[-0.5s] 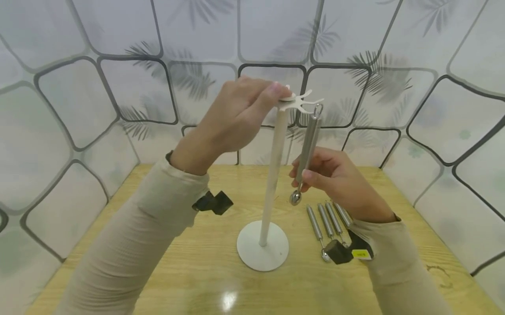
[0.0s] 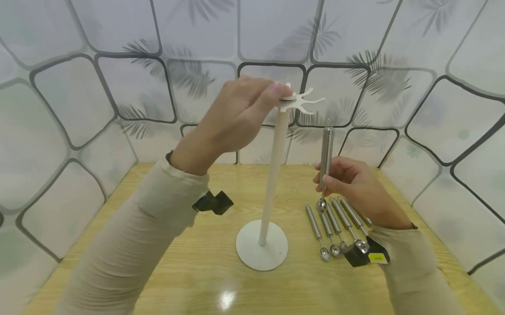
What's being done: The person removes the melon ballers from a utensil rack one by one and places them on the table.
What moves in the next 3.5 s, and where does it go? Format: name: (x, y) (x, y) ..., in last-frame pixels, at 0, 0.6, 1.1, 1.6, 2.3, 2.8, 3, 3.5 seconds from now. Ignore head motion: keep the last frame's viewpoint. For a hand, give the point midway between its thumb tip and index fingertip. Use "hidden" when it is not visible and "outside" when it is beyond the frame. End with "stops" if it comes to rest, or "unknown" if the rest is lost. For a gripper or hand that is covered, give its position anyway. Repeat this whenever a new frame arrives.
small steel melon baller: (325, 166) (316, 190) (311, 205) (306, 214) (302, 224) stops
right hand: (318, 176) (312, 192) (309, 203) (305, 211) (300, 220) (299, 222) (300, 223) (303, 220)

